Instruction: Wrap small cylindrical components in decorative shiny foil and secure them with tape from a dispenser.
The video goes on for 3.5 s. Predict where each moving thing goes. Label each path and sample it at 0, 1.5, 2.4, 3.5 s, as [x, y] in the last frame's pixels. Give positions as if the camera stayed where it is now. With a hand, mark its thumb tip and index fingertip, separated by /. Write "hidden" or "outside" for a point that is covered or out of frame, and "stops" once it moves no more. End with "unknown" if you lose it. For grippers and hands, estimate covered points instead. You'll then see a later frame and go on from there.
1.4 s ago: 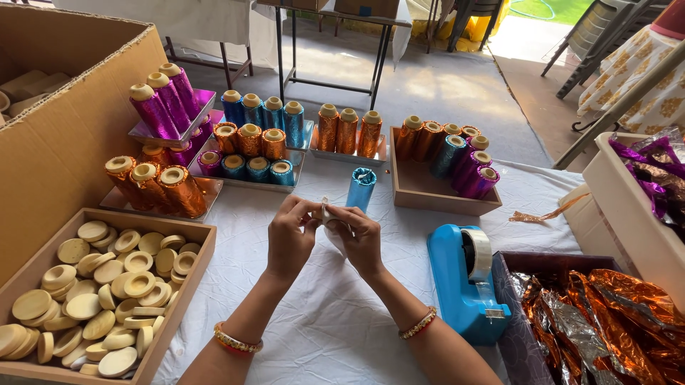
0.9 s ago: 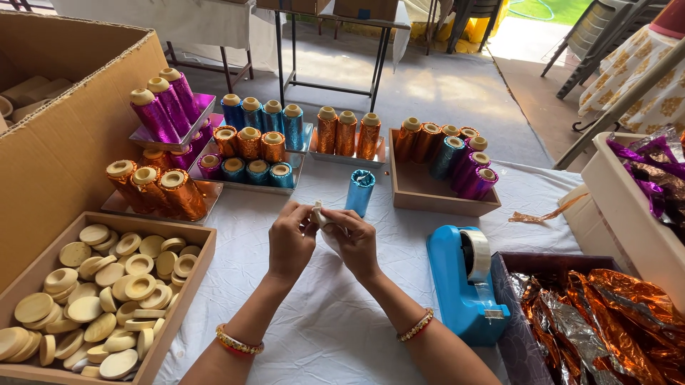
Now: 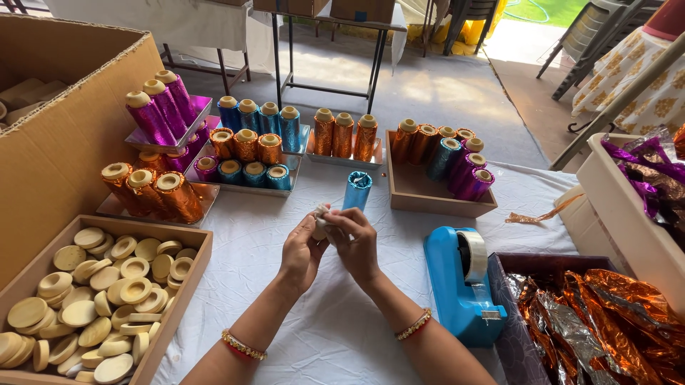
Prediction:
round wooden cap: [320, 220] [316, 218] [319, 221] [354, 177]
small white cloth: [324, 231] [325, 245] [318, 272] [318, 272]
left hand: [306, 216]/[327, 207] [314, 219]/[324, 209] [312, 215]/[315, 206] [341, 237]/[345, 228]
right hand: [326, 227]/[325, 213] [322, 228]/[320, 213] [315, 231]/[319, 205] [355, 180]/[358, 165]

